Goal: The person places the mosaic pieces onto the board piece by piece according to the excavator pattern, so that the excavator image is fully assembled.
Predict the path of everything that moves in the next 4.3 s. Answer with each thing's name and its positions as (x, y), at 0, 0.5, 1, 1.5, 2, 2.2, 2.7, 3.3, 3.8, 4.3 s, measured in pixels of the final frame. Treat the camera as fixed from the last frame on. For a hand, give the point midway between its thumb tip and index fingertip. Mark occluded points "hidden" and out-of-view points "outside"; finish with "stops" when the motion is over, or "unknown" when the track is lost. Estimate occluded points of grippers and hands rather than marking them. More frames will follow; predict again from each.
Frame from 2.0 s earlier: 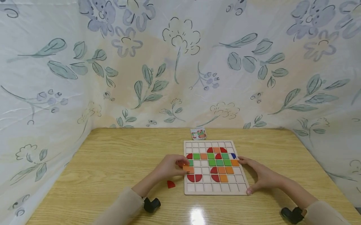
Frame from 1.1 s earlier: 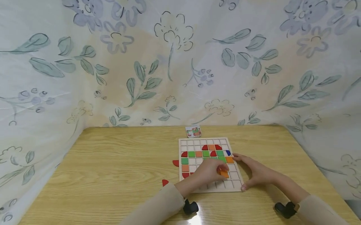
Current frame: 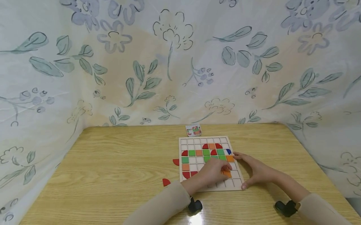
red quarter-circle tile: (176, 162) (176, 162) (177, 163) (177, 163) (173, 163) (173, 162) (171, 164) (169, 164) (169, 163) (187, 161)
left hand: (232, 175) (218, 168) (181, 166) (180, 165) (177, 164) (178, 163) (175, 166) (173, 164) (172, 164) (192, 163)

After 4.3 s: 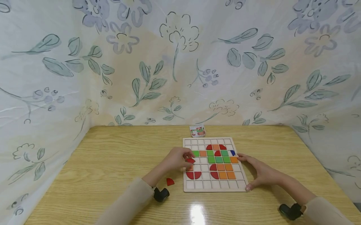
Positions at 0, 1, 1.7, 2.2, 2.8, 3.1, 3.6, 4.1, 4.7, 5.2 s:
red quarter-circle tile: (190, 161) (236, 167) stops
red quarter-circle tile: (170, 182) (170, 182) (170, 182) (170, 182) (170, 182) (171, 182) (166, 172) stops
left hand: (195, 163) (241, 170) (243, 167) (216, 159) (183, 165) (177, 181) (171, 173) stops

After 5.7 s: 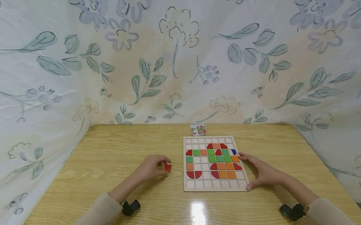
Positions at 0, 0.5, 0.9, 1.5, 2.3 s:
red quarter-circle tile: (168, 167) (189, 168) (220, 170) (241, 174) (241, 173)
left hand: (171, 170) (192, 170) (224, 173) (245, 176) (245, 175)

